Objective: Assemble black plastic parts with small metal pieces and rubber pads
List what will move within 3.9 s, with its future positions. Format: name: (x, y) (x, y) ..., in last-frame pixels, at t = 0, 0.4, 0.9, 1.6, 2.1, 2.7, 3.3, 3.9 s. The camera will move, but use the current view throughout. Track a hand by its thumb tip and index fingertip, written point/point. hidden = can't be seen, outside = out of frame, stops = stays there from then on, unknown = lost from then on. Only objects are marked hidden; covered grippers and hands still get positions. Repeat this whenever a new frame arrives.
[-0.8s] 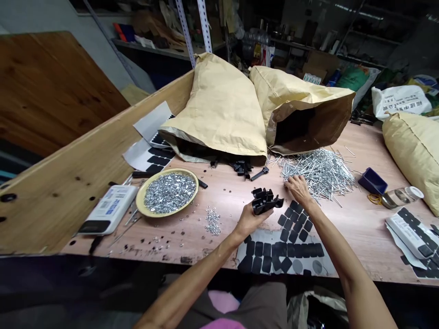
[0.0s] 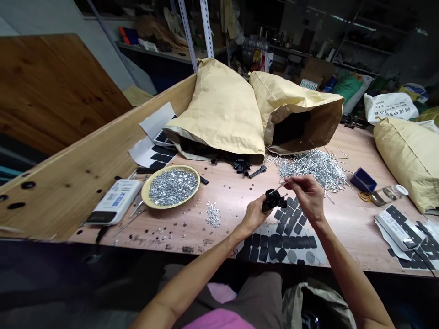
bunch of black plastic parts: (274, 200) (273, 201) (268, 197) (271, 196) (271, 194) (264, 192) hidden hidden
black plastic part with metal pin: hidden hidden hidden hidden hidden hidden (248, 202) (219, 236)
black plastic part with metal pin: hidden hidden hidden hidden hidden hidden (234, 183) (237, 199)
left hand: (271, 209)/(274, 198) (269, 207)/(273, 198) (271, 201)/(270, 194) (272, 209)/(275, 202) (284, 206)/(280, 198) (268, 189)/(265, 198) (243, 177)/(251, 190) (224, 234)/(228, 232)
right hand: (289, 182)/(291, 180) (280, 187)/(278, 184) (283, 180)/(281, 182) (282, 184)/(284, 180) (280, 195)/(275, 195) (260, 185)/(260, 192) (252, 210)/(250, 214) (223, 223)/(229, 229)

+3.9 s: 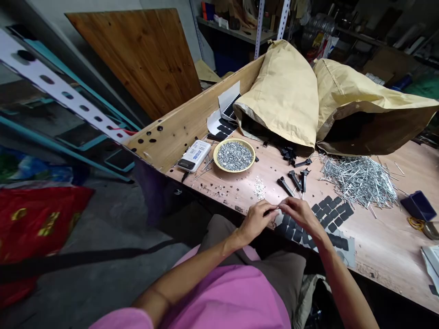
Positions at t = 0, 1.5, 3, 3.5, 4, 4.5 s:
black plastic part with metal pin: (272, 210) (269, 200) (275, 205) (276, 206) (279, 207) (283, 212)
left hand: (276, 210)/(279, 209) (274, 201)/(276, 198) (282, 206)/(285, 205) (282, 207)/(285, 206) (284, 208)/(286, 210) (286, 214)/(286, 217)
right hand: (280, 201)/(279, 208) (277, 195)/(284, 193) (284, 201)/(284, 198) (286, 206)/(282, 202) (289, 210)/(281, 203) (290, 212)/(283, 213)

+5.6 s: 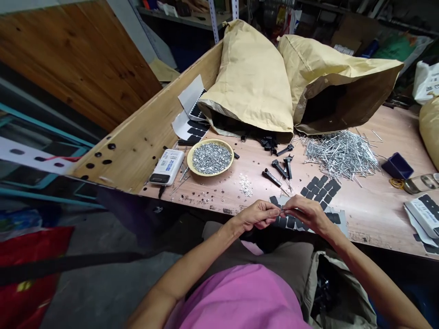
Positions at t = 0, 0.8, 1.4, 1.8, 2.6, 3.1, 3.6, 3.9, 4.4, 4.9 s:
black plastic part with metal pin: (281, 210) (296, 199) (300, 202) (356, 203) (344, 209) (340, 214) (350, 215) (344, 261) hidden hidden
black plastic part with metal pin: (271, 177) (271, 177) (271, 177) (269, 178) (293, 188) (292, 197) (283, 196) (266, 190) (234, 191) (233, 196)
left hand: (282, 210)/(284, 219) (293, 198)/(295, 200) (298, 195)/(297, 197) (284, 189)/(284, 192) (300, 186)/(298, 188) (297, 200)/(295, 202) (290, 200)/(284, 200) (276, 193)/(271, 188) (242, 190)/(241, 184) (237, 196)/(239, 191)
right hand: (286, 211)/(281, 212) (302, 194)/(294, 207) (302, 204)/(297, 209) (336, 187)/(332, 191) (328, 193)/(322, 197) (317, 205)/(314, 209) (328, 206)/(324, 210) (354, 263)/(347, 262) (277, 208)/(272, 207) (251, 189)/(249, 191)

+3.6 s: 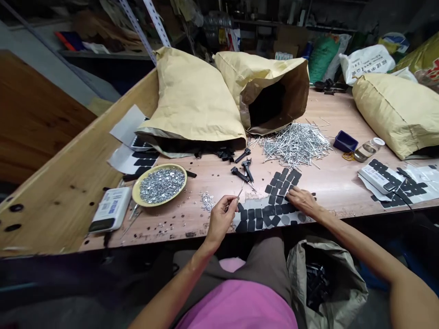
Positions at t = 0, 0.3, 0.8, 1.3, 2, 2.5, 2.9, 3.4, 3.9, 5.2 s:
black plastic part with metal pin: (310, 196) (314, 241) hidden hidden hidden hidden hidden hidden hidden hidden
black plastic part with metal pin: (236, 198) (220, 198) (184, 210) (185, 216) (207, 204) (218, 207) (227, 216) (235, 212) (242, 217) (308, 181)
left hand: (239, 201)/(238, 202) (226, 198)/(226, 195) (190, 207)/(193, 200) (190, 214)/(195, 208) (213, 204)/(221, 199) (221, 210)/(231, 203) (230, 217)/(238, 216) (236, 216)/(243, 214) (241, 218)/(248, 218) (248, 181)/(250, 182)
right hand: (290, 193)/(289, 199) (320, 239)/(318, 241) (235, 212)/(232, 213) (211, 202)/(212, 205) (214, 197)/(221, 195) (227, 205)/(223, 205) (232, 213)/(232, 214) (241, 214)/(237, 215) (244, 216)/(245, 218) (290, 174)/(288, 177)

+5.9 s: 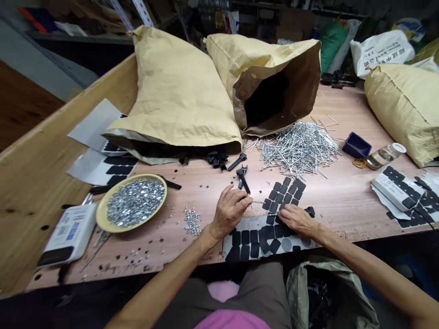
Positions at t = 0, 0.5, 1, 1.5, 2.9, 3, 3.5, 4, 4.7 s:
black plastic part with metal pin: (308, 212) (312, 209) (315, 278) hidden hidden hidden hidden hidden hidden
black plastic part with metal pin: (241, 200) (242, 204) (204, 224) (148, 239) (181, 245) (183, 245) (194, 241) (203, 236) (221, 224)
left hand: (248, 200)/(254, 202) (243, 205)/(247, 204) (211, 216)/(215, 212) (153, 233)/(166, 219) (184, 247)/(204, 231) (185, 249)/(207, 234) (198, 244)/(212, 235) (202, 243)/(216, 233) (224, 221)/(230, 210)
right hand: (288, 199)/(283, 204) (287, 204)/(285, 209) (320, 275)/(317, 272) (206, 217)/(203, 215) (188, 240)/(199, 233) (190, 241)/(198, 236) (206, 238)/(202, 237) (210, 237)/(208, 236) (228, 224)/(228, 225)

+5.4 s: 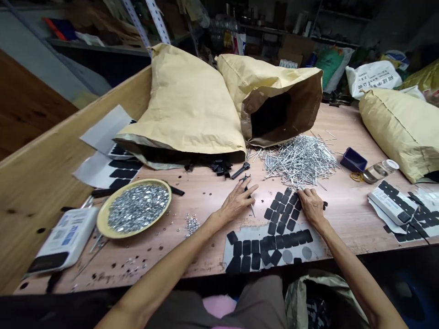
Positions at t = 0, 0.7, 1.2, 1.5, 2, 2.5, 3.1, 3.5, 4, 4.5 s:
black plastic part with metal pin: (322, 204) (310, 222) (310, 224) (315, 258) hidden hidden hidden hidden hidden hidden
black plastic part with metal pin: (246, 186) (251, 206) (246, 217) (221, 229) (175, 267) (159, 265) (188, 253) (205, 255) (224, 270) (232, 260)
left hand: (249, 200)/(254, 202) (255, 206)/(260, 205) (249, 216)/(253, 217) (230, 230)/(234, 223) (195, 254)/(203, 249) (166, 259)/(181, 245) (189, 255)/(205, 240) (201, 267)/(218, 243) (223, 273)/(231, 270) (232, 265)/(240, 261)
right hand: (298, 193)/(296, 196) (292, 208)/(286, 212) (286, 218)/(284, 221) (312, 260)/(309, 261) (229, 240)/(228, 239) (200, 231)/(200, 232) (196, 241)/(204, 235) (211, 254)/(210, 251) (229, 272)/(226, 266) (240, 264)/(230, 260)

